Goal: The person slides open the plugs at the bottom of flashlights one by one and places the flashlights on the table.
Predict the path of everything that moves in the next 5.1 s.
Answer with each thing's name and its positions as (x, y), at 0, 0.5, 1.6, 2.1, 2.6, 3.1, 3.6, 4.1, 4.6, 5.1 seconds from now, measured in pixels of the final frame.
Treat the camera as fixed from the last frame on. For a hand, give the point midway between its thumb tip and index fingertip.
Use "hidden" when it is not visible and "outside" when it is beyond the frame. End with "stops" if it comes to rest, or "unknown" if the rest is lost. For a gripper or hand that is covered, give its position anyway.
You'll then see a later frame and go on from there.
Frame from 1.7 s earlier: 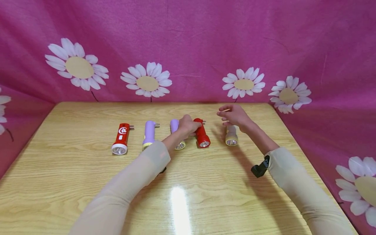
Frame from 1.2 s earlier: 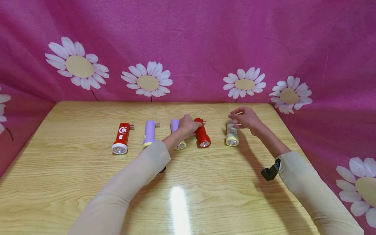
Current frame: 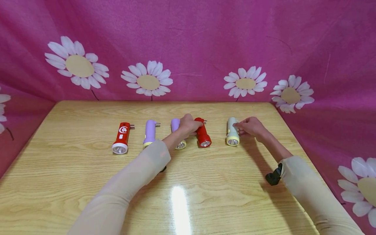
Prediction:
pale green flashlight: (233, 131) (232, 131) (233, 131) (232, 129) (232, 128) (229, 126) (228, 124) (225, 123) stops
left hand: (200, 124) (200, 124) (200, 124) (200, 124) (199, 119) (200, 112) (206, 110) (213, 111) (219, 112) (221, 112)
right hand: (236, 126) (235, 129) (233, 128) (233, 126) (232, 125) (230, 123) (229, 120) (227, 119) stops

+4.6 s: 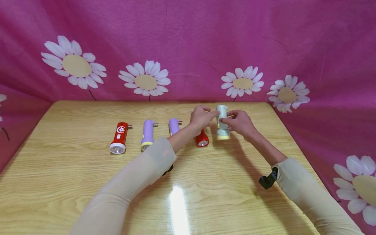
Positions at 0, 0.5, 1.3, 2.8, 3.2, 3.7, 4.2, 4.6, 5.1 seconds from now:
pale green flashlight: (223, 122) (221, 123) (221, 122) (223, 115) (223, 115) (223, 115) (222, 115) stops
left hand: (216, 111) (218, 111) (220, 110) (224, 106) (221, 105) stops

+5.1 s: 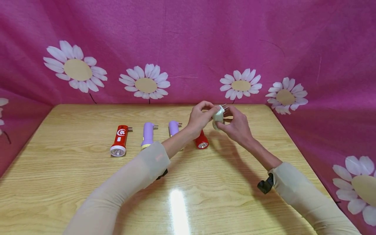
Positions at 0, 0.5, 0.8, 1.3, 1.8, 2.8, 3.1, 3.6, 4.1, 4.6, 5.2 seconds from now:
pale green flashlight: (218, 117) (219, 117) (220, 117) (220, 119) (223, 123) (223, 126) (223, 128) stops
left hand: (218, 108) (220, 109) (222, 111) (221, 112) (223, 114) (222, 118) (222, 120) (223, 121) (222, 122) (221, 122) (220, 125)
right hand: (219, 116) (220, 116) (221, 116) (222, 118) (224, 121) (225, 122) (225, 123) stops

